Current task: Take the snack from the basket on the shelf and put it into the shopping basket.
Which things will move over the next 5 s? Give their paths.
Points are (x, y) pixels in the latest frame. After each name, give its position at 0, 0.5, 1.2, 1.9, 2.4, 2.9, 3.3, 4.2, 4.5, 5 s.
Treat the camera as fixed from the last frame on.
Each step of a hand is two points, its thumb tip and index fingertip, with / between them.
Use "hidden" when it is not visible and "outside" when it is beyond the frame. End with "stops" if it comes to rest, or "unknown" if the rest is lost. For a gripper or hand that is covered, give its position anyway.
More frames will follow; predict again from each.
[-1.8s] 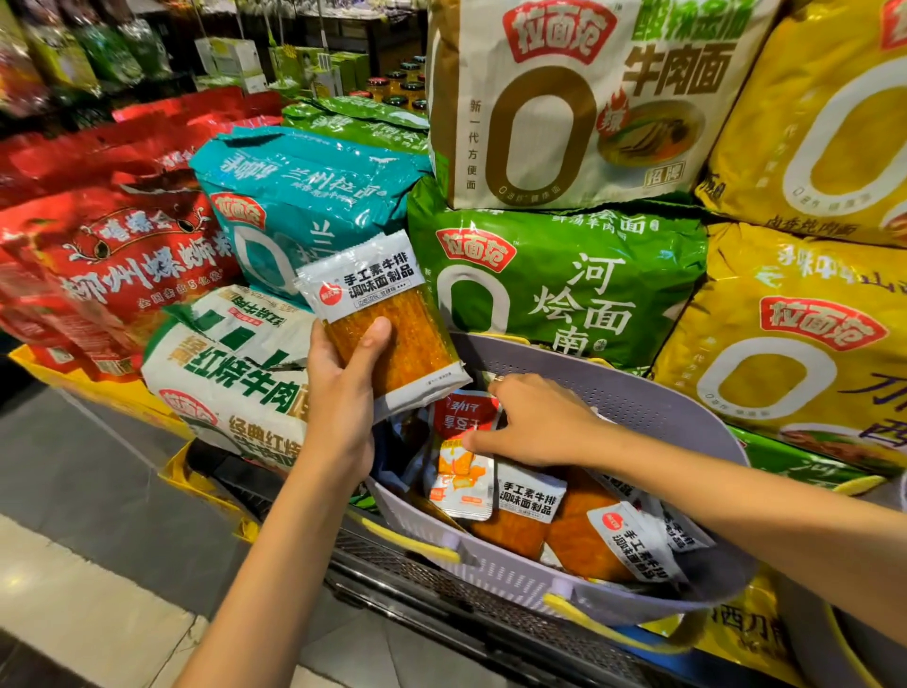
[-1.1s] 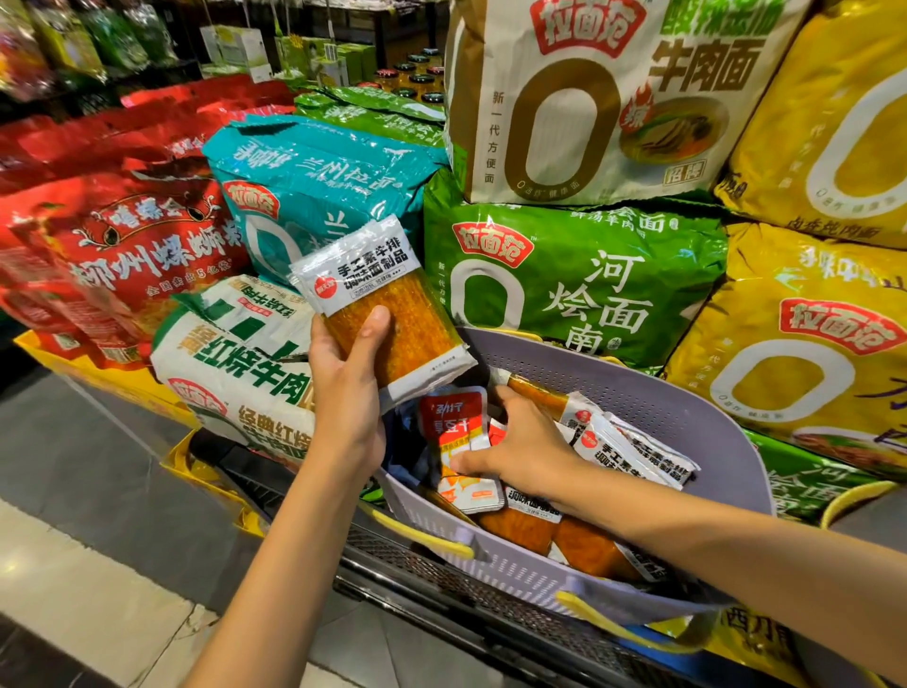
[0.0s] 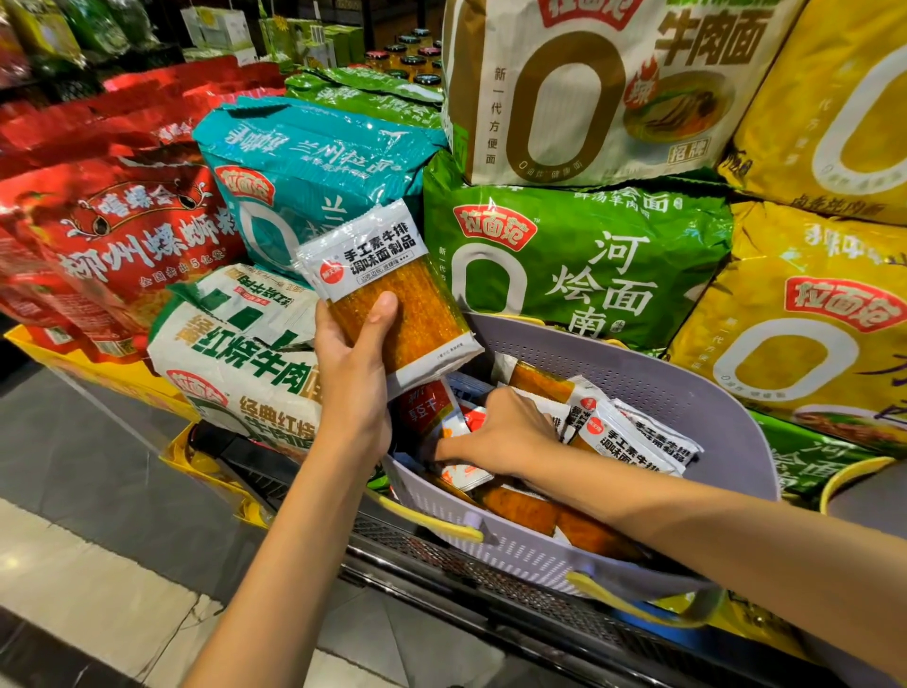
orange snack packets with white labels: (388, 299) (383, 295) (458, 343) outside hidden hidden hidden hidden hidden hidden
red and white dried tofu packets: (445, 430) (502, 382) (648, 416) outside hidden hidden hidden hidden hidden hidden
left hand: (386, 291)/(358, 270) (376, 287)/(357, 269) (443, 318)/(442, 299) outside unknown
right hand: (424, 446)/(474, 422) (488, 409)/(492, 386) (651, 398)/(613, 390) outside unknown

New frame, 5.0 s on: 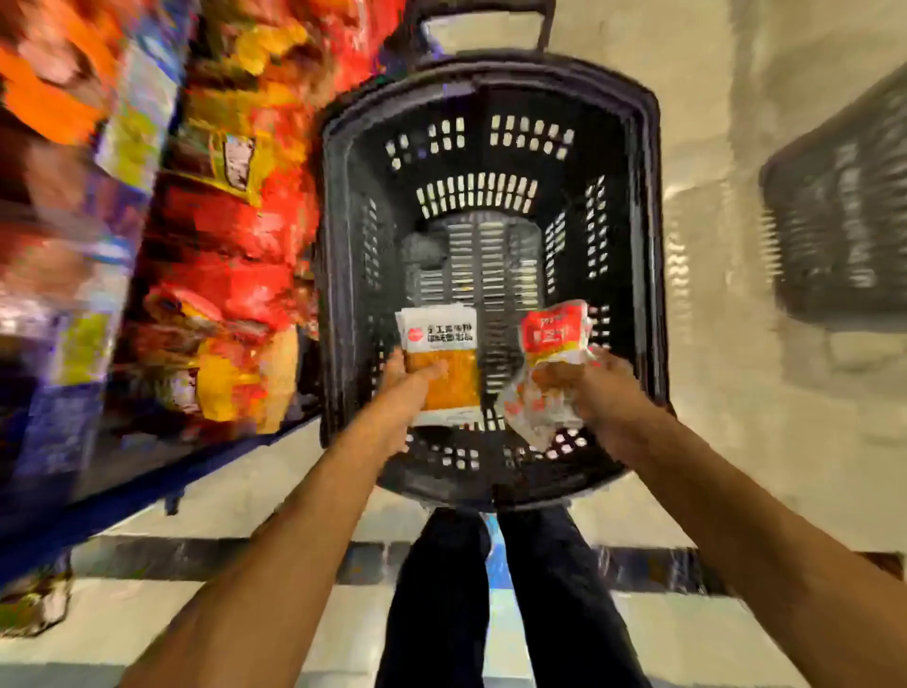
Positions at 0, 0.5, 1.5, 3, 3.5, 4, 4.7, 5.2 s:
red and white dried tofu packets: (548, 372) (501, 363) (596, 405) hidden hidden hidden hidden hidden
left hand: (443, 365)/(431, 347) (446, 374)/(437, 365) (474, 421)/(456, 389) outside unknown
right hand: (534, 383)/(537, 366) (496, 368)/(498, 362) (583, 418)/(589, 393) unknown

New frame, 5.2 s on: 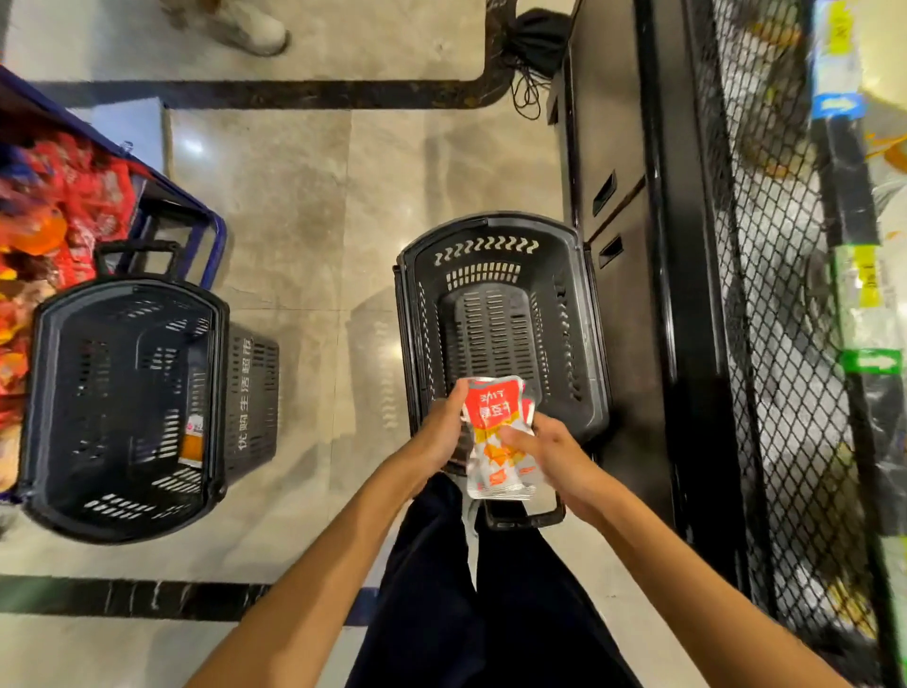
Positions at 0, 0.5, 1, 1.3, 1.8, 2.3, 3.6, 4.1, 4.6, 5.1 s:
red and white dried tofu packets: (499, 438) (487, 350) (457, 354) (456, 354) (456, 356) (456, 356) (456, 356) (456, 356) hidden hidden
left hand: (464, 371)/(498, 412) (444, 377)/(436, 356) (443, 379)/(432, 352) (443, 379)/(434, 353) (444, 379)/(433, 355) (443, 381)/(433, 358) (383, 506)/(387, 475) outside/(548, 669) outside outside
right hand: (496, 430)/(491, 424) (487, 359)/(485, 360) (455, 357)/(457, 357) (456, 357)/(468, 352) (488, 366)/(508, 359) (465, 392)/(479, 389) (521, 543)/(539, 500) outside outside outside

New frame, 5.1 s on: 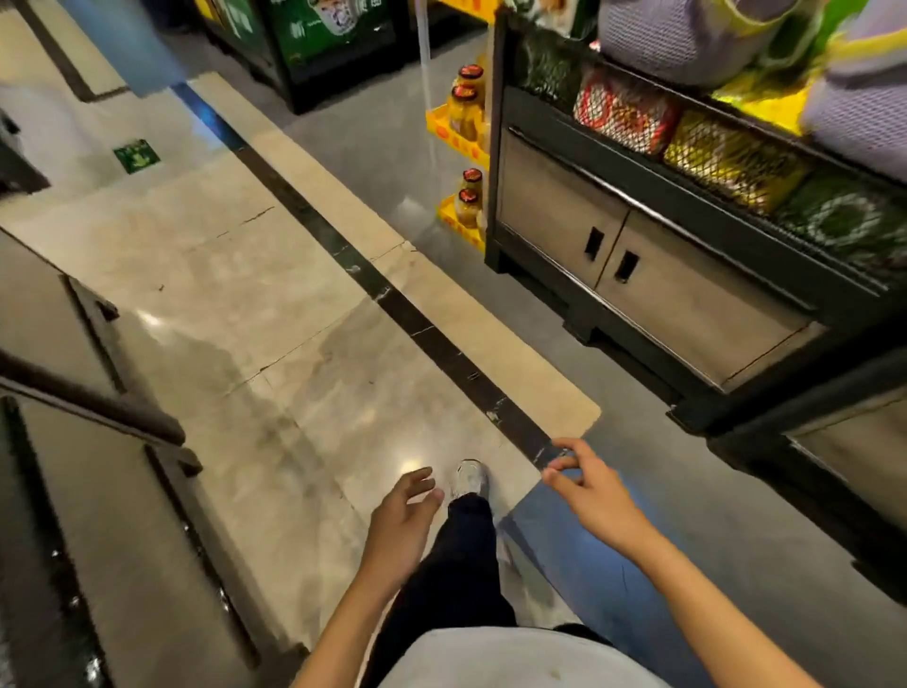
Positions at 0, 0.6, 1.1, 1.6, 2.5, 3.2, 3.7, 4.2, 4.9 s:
left hand: (441, 471)/(439, 450) (529, 206)/(535, 202) outside outside outside outside outside outside outside
right hand: (544, 457)/(548, 431) (578, 265)/(590, 257) (645, 5)/outside outside outside outside outside outside outside

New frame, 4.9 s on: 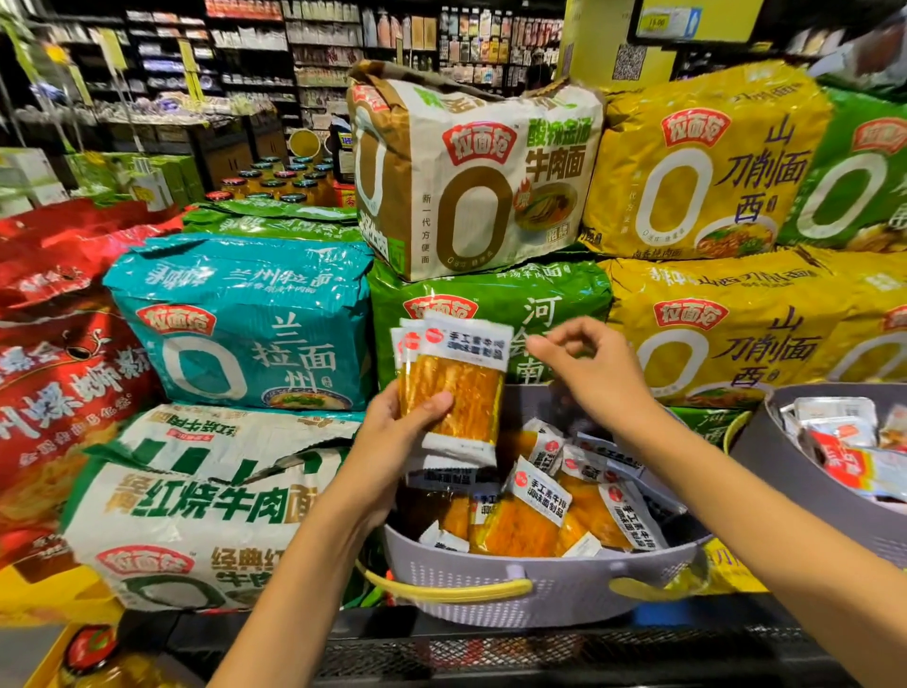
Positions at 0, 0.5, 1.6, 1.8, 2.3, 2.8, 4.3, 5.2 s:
stack of orange snack packets: (453, 392) (417, 372) (400, 367) (380, 359) (395, 363) (398, 364) outside hidden
bunch of orange snack packets: (522, 514) (521, 514) (509, 462) (506, 500) (459, 526) (486, 519) hidden hidden
left hand: (455, 400)/(452, 377) (416, 383)/(408, 358) (401, 375)/(388, 352) (383, 370)/(371, 351) (404, 373)/(386, 350) (405, 377)/(389, 350) outside unknown
right hand: (518, 341)/(539, 345) (521, 517)/(548, 525) (492, 455)/(473, 422) (495, 513)/(479, 486) (465, 551)/(450, 494) (471, 538)/(459, 510) unknown

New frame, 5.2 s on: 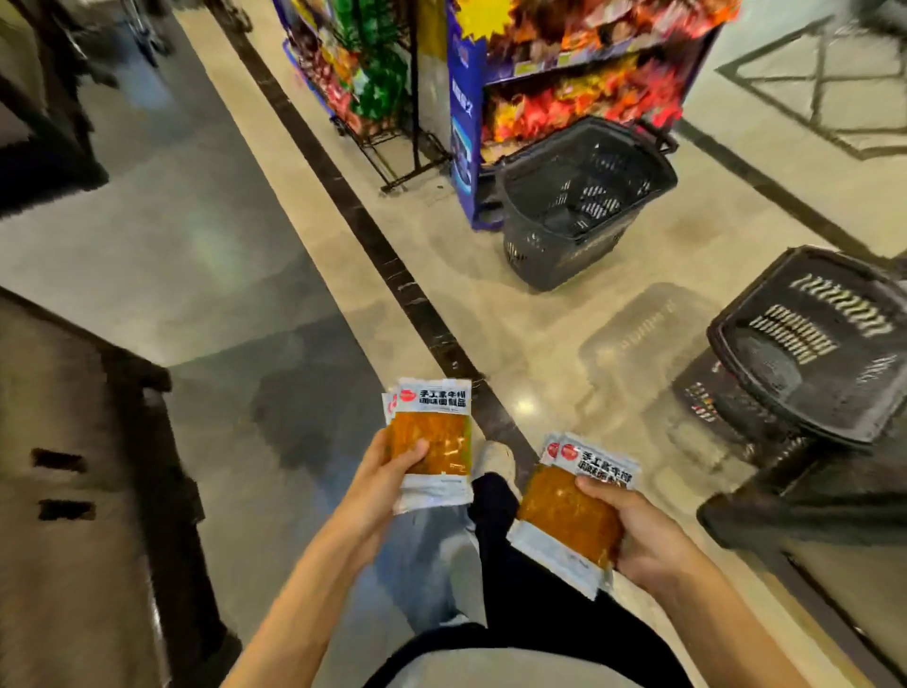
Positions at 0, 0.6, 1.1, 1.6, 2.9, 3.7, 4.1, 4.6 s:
stack of orange snack packets: (429, 444) (469, 216) (535, 98) (554, 166) (548, 233) (551, 217) stops
bunch of orange snack packets: (572, 514) (593, 182) (604, 119) (587, 185) (533, 259) (542, 203) stops
left hand: (426, 442)/(420, 421) (470, 198)/(466, 202) (543, 83)/(544, 84) (557, 158)/(554, 160) (541, 227)/(539, 221) (592, 100)/(592, 108) (616, 32)/(623, 39) (591, 54)/(602, 60)
right hand: (569, 481)/(558, 466) (594, 173)/(593, 173) (610, 116)/(608, 117) (589, 175)/(591, 186) (539, 253)/(550, 269) (630, 105)/(637, 114) (661, 29)/(676, 39) (588, 81)/(607, 98)

